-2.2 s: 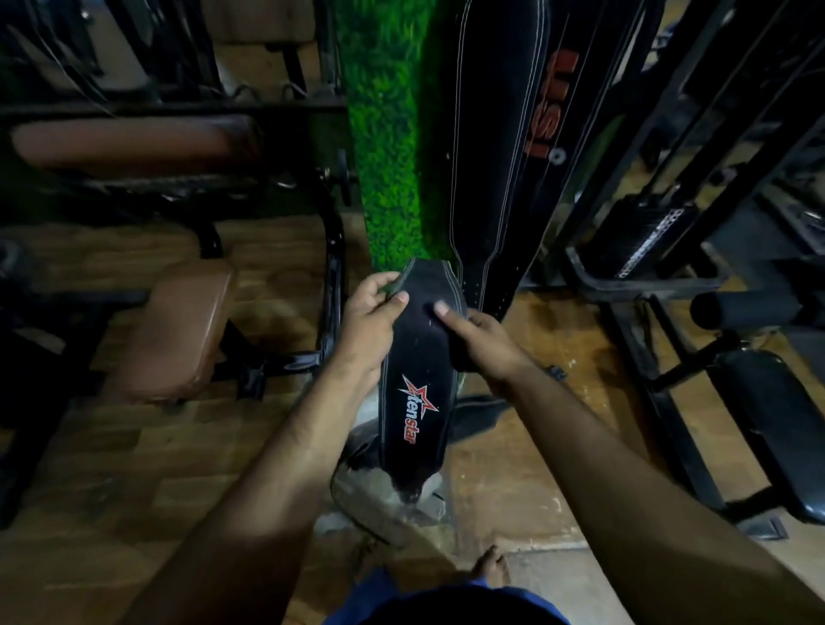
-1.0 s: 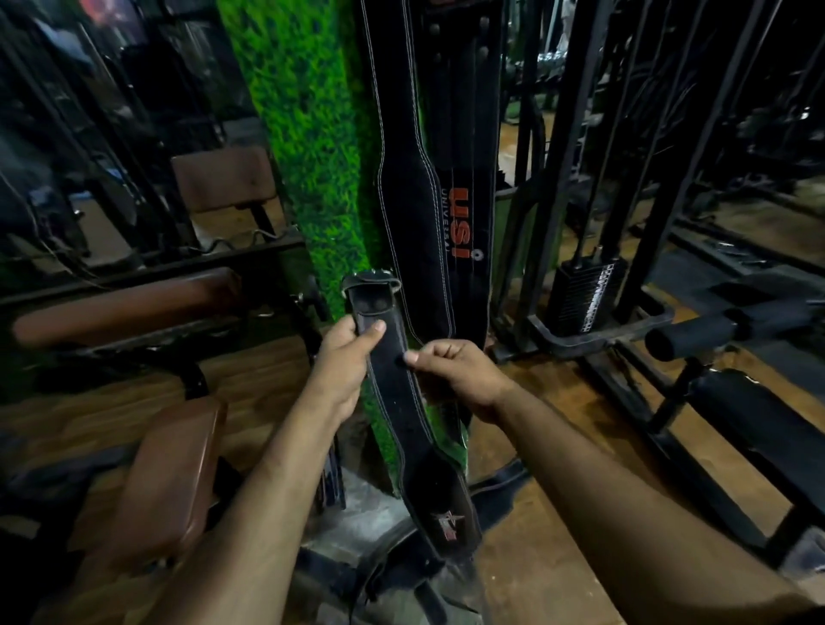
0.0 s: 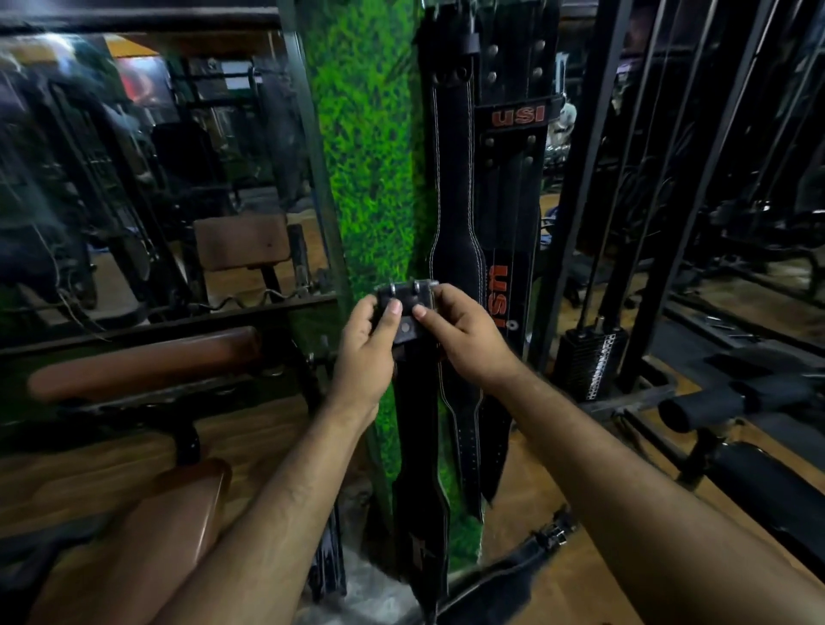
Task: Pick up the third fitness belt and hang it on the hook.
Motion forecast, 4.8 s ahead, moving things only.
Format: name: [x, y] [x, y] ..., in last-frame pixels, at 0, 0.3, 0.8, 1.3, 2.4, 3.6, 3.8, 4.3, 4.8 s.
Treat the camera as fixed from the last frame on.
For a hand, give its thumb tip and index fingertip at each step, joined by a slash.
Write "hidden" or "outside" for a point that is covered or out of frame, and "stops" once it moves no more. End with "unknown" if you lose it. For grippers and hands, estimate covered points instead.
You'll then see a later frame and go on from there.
black Tenstar belt with red star logo: [421, 515] [443, 458] [428, 348] [403, 333] [413, 369] [396, 394] [393, 433] [406, 399] [434, 330]
left hand: [395, 307]/[404, 299] [402, 219]/[403, 227] [430, 77]/[421, 118] [418, 160]/[418, 176] [386, 114]/[394, 113] [323, 143]/[326, 141] [374, 167]/[374, 172] [405, 115]/[403, 120] outside/[406, 14]
right hand: [415, 306]/[410, 298] [413, 198]/[412, 196] [435, 16]/[437, 24] [458, 5]/[456, 8] [390, 200]/[397, 177] [379, 202]/[369, 219] [390, 123]/[381, 150] [421, 114]/[430, 81] [435, 1]/outside

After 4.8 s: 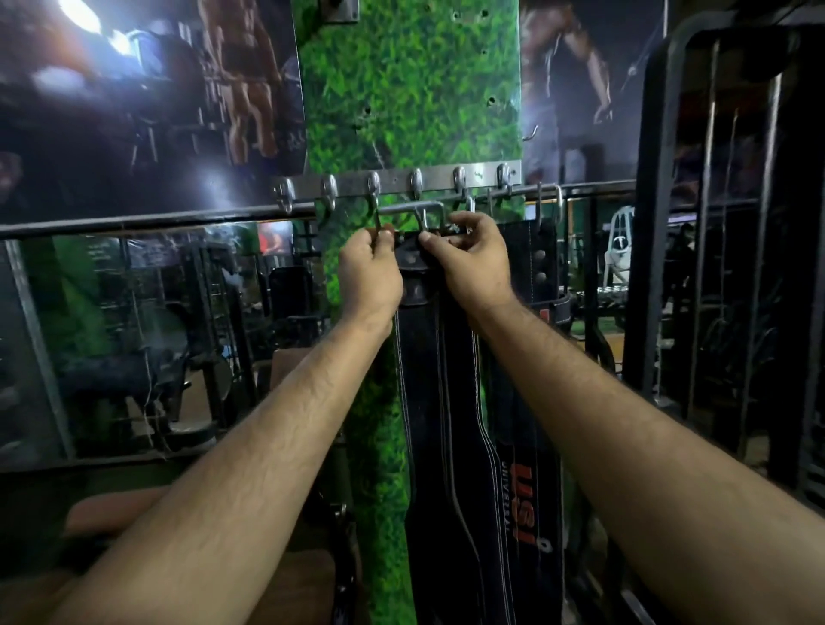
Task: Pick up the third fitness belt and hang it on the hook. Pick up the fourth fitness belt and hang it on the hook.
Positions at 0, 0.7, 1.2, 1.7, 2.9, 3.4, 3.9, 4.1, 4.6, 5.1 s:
black Tenstar belt with red star logo: [438, 541] [409, 515] [428, 535] [444, 545] outside stops
left hand: [385, 227]/[395, 245] [396, 233]/[405, 230] [416, 292]/[423, 301] [432, 483]/[434, 476] outside outside outside outside outside outside
right hand: [422, 234]/[440, 225] [429, 217]/[442, 220] [419, 323]/[429, 322] [437, 493]/[446, 500] outside outside outside outside outside outside

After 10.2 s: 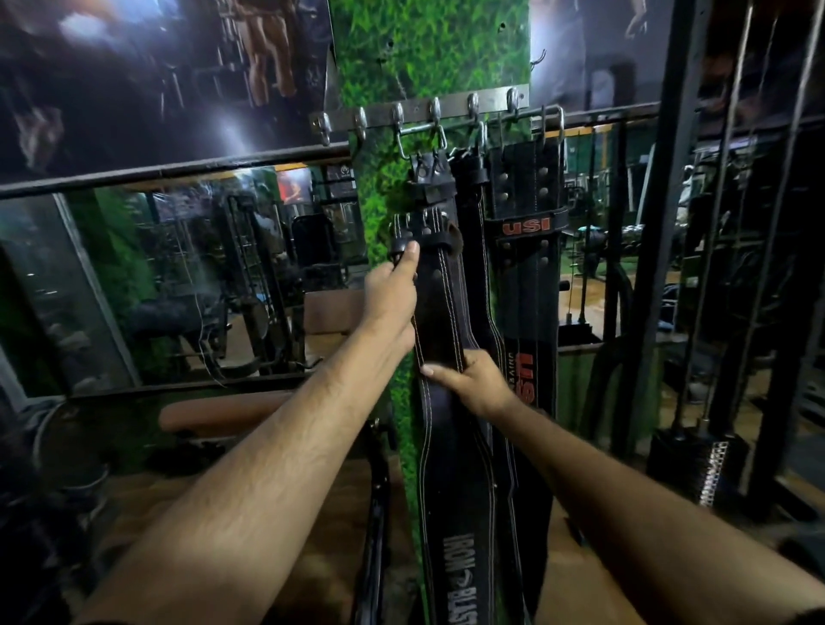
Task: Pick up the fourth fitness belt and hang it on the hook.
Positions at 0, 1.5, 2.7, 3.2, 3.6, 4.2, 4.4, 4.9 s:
black Iron Blast belt: [459, 522] [444, 597] [403, 435] [401, 403] [414, 404] [433, 413] [432, 412] [418, 406]
left hand: [419, 244]/[420, 266] [423, 330]/[421, 325] [346, 166]/[355, 196] [359, 135]/[366, 161] [365, 150]/[365, 174] [377, 130]/[375, 149] [383, 123]/[377, 141] [378, 153]/[390, 172]
right hand: [424, 373]/[424, 369] [446, 314]/[439, 333] [371, 174]/[374, 190] [382, 140]/[389, 153] [392, 153]/[398, 160] [404, 130]/[418, 152] [408, 129]/[427, 151] [401, 176]/[418, 164]

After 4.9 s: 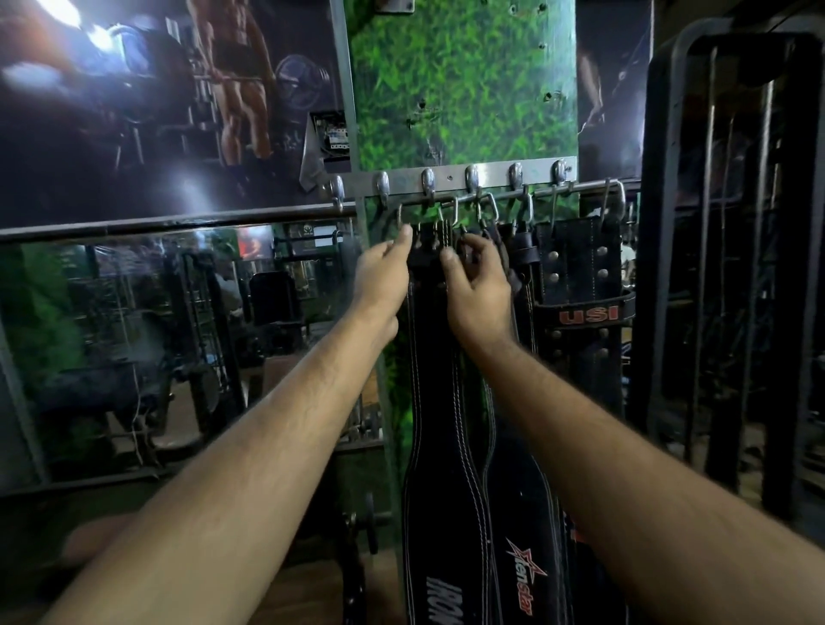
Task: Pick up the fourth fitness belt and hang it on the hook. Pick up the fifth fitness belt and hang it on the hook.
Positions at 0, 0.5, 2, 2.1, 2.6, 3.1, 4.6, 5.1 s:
black Iron Blast belt: [446, 541] [471, 568] outside [466, 595] stops
left hand: [411, 225]/[418, 245] [443, 367]/[433, 392] outside outside outside outside outside outside
right hand: [444, 254]/[461, 239] [449, 375]/[473, 395] outside outside outside outside outside outside

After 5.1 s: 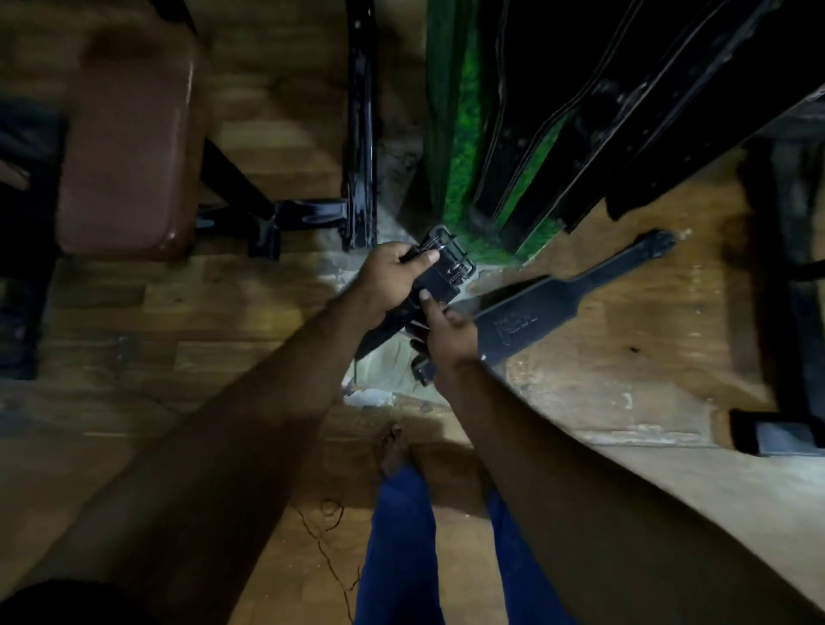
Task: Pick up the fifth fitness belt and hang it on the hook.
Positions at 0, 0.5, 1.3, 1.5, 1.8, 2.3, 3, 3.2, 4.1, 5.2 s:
plain black belt with pale lining: [380, 348] [675, 526] [714, 62] outside outside hidden hidden hidden outside hidden
left hand: [432, 259]/[425, 278] outside/[603, 1] unknown
right hand: [423, 295]/[418, 309] [574, 154]/[546, 157] unknown

